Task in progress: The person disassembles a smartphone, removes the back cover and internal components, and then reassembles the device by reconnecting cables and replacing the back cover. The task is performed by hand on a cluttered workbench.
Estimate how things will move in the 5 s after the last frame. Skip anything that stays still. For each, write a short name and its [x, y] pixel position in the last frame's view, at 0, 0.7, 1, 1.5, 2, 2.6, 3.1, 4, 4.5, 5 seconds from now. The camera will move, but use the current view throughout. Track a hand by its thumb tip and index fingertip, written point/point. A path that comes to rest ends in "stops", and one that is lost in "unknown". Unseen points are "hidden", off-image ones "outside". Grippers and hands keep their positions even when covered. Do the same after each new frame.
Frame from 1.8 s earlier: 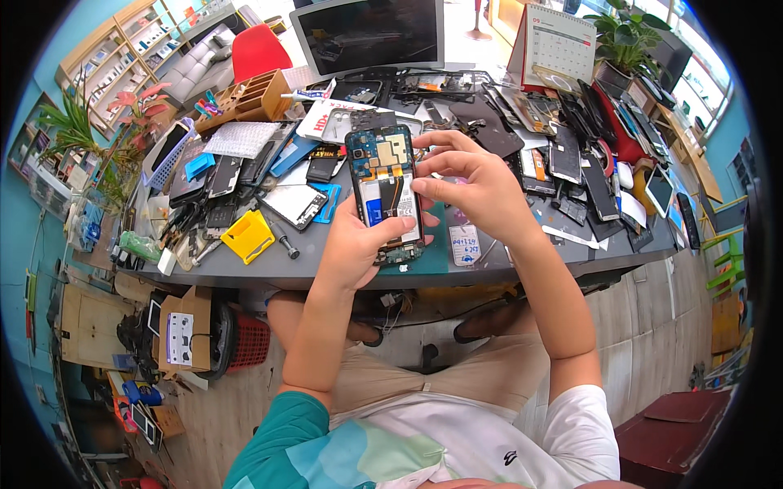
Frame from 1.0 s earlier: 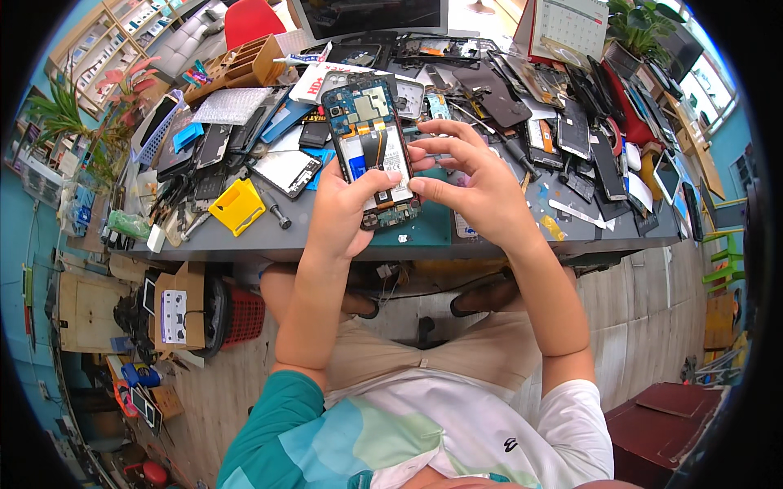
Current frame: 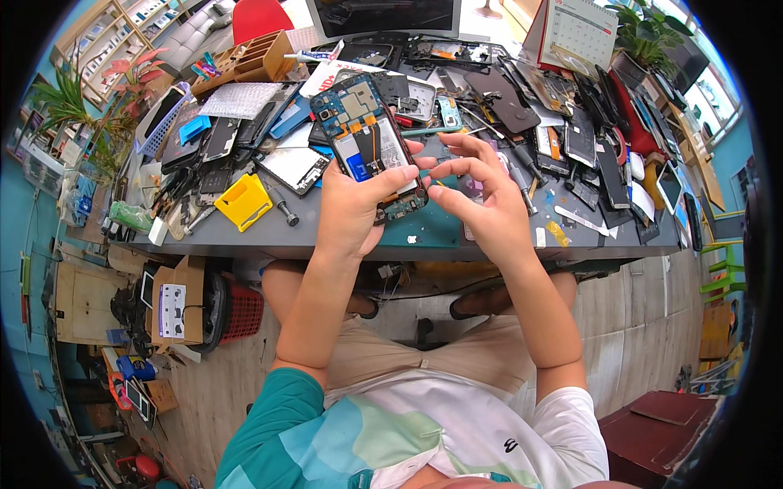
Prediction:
opened smartphone with exposed circuit board: [368, 148] [369, 149] [371, 148] [373, 149] [374, 149] [376, 149] [384, 150] [391, 156] stops
left hand: [411, 167]/[403, 135] [414, 170]/[407, 137] [415, 171]/[408, 138] [419, 175]/[412, 140] [419, 174]/[411, 139] [420, 177]/[407, 129] [424, 182]/[415, 138] [432, 185]/[426, 149] [433, 186]/[427, 148] [427, 188]/[424, 152]
right hand: [432, 195]/[434, 175] [431, 194]/[433, 182] [432, 194]/[433, 180] [433, 195]/[436, 183] [433, 195]/[433, 182] [437, 196]/[440, 185] [439, 185]/[444, 149] [439, 135]/[430, 130] [438, 136]/[433, 131] [430, 144]/[429, 138]

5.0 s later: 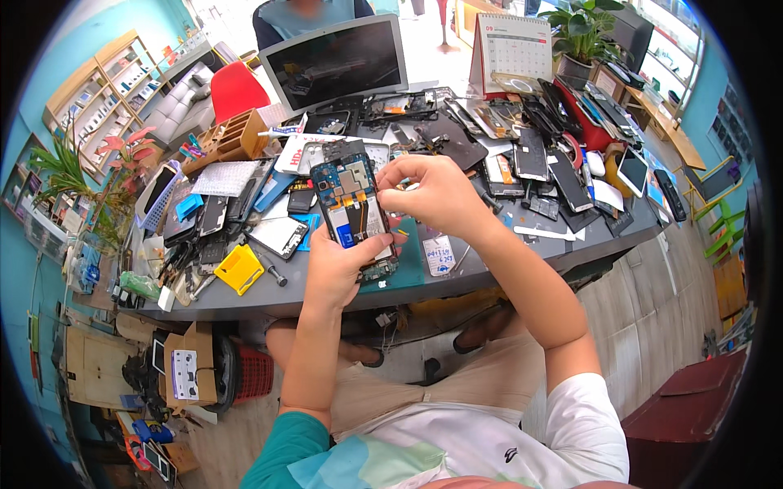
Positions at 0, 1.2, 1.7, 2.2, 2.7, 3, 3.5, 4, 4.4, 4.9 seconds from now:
right hand: [385, 199]/[385, 193] [391, 199]/[386, 181] [408, 160]/[401, 131] [396, 212]/[393, 202] [531, 71]/[545, 22] [587, 33]/[599, 11] [501, 126]/[487, 103] [395, 206]/[391, 201] [387, 191]/[388, 195] [388, 191]/[389, 190]

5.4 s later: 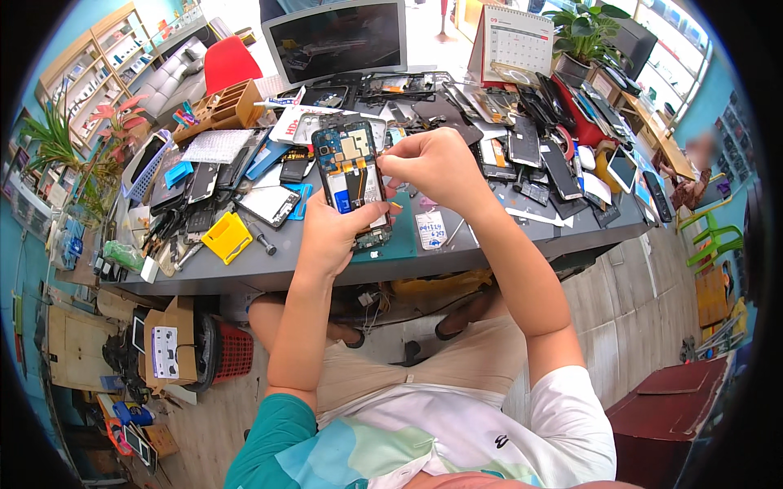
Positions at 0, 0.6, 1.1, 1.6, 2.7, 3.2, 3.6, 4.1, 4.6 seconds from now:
right hand: [387, 163]/[388, 165] [388, 164]/[387, 164] [387, 177]/[384, 166] [385, 188]/[377, 169] [384, 195]/[377, 167] [383, 192]/[376, 164] [385, 191]/[378, 166] stops

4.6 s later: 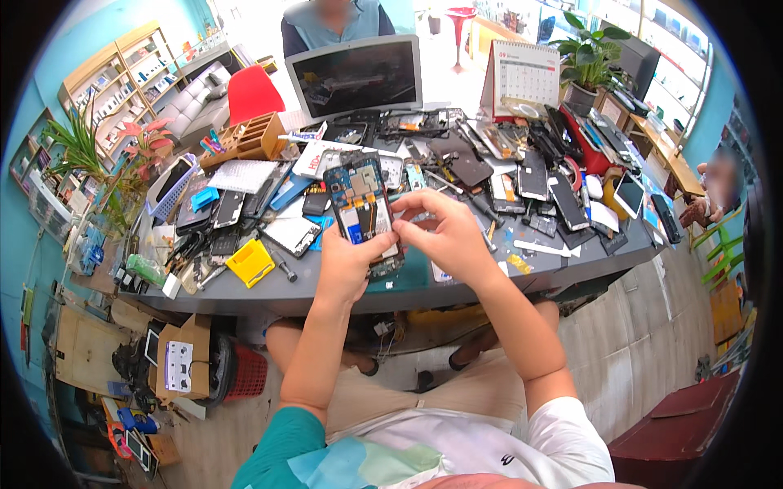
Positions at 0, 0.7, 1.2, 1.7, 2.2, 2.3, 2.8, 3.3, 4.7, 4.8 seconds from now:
right hand: [399, 224]/[396, 206] [399, 227]/[396, 210] [402, 227]/[398, 214] [403, 217]/[399, 204] [404, 204]/[400, 197] [403, 203]/[400, 197] [402, 206]/[400, 202] stops

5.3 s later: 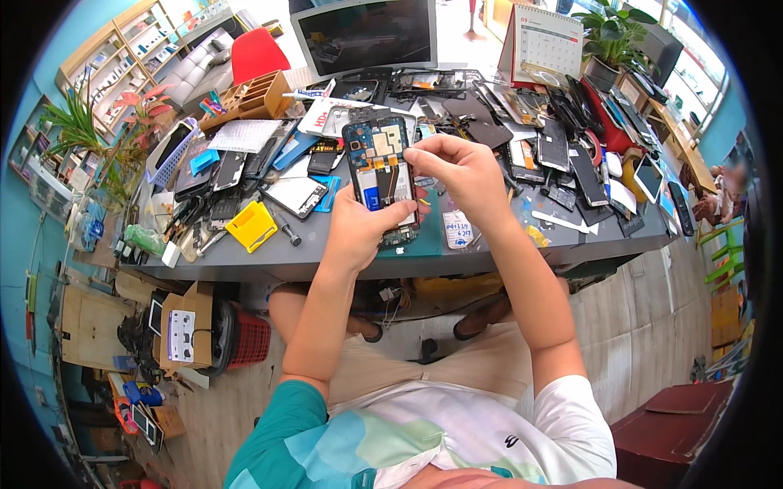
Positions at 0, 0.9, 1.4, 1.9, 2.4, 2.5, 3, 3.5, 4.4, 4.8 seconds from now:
opened smartphone with exposed circuit board: [382, 181] [350, 174] [351, 177] [358, 176] [358, 175] [362, 176] stops
left hand: [412, 207]/[411, 177] [384, 179]/[371, 150] [387, 184]/[380, 164] [393, 186]/[386, 164] [395, 189]/[380, 153] [396, 191]/[382, 158] [400, 191]/[394, 170] [399, 191]/[395, 172] [399, 187]/[393, 165] [399, 189]/[387, 157]
right hand: [412, 157]/[408, 157] [409, 206]/[411, 203] [404, 205]/[410, 196] [409, 206]/[408, 197] [411, 204]/[410, 195] [412, 206]/[412, 196] [416, 208]/[420, 196] [413, 208]/[415, 195] [413, 199]/[412, 188] [414, 205]/[412, 190]

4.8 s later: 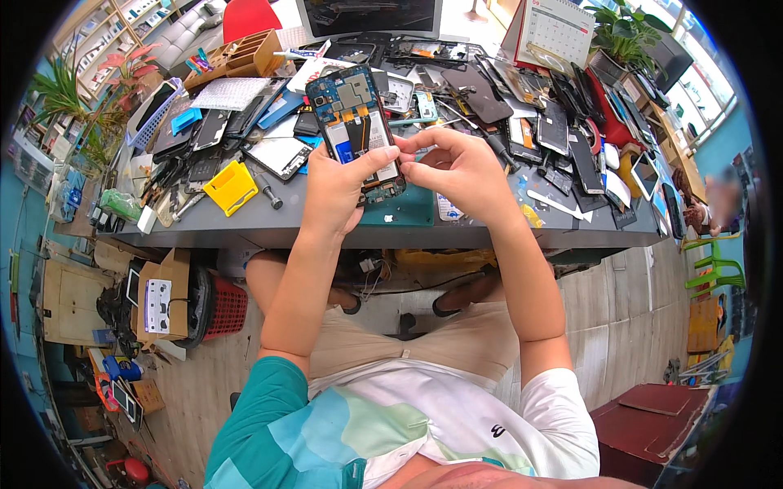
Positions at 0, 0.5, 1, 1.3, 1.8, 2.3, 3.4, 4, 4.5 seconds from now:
left hand: [393, 151]/[382, 117] [392, 150]/[380, 114] [394, 150]/[387, 124] [395, 150]/[390, 125] [393, 152]/[390, 133] [395, 155]/[390, 133] [390, 149]/[377, 122] [395, 151]/[384, 122] [395, 152]/[387, 117]
right hand: [407, 169]/[406, 154] [407, 167]/[408, 157] [404, 166]/[407, 153] [406, 170]/[407, 153] [407, 169]/[408, 152] [407, 172]/[406, 154] [398, 181]/[404, 158] [403, 179]/[405, 172] [406, 169]/[407, 167]

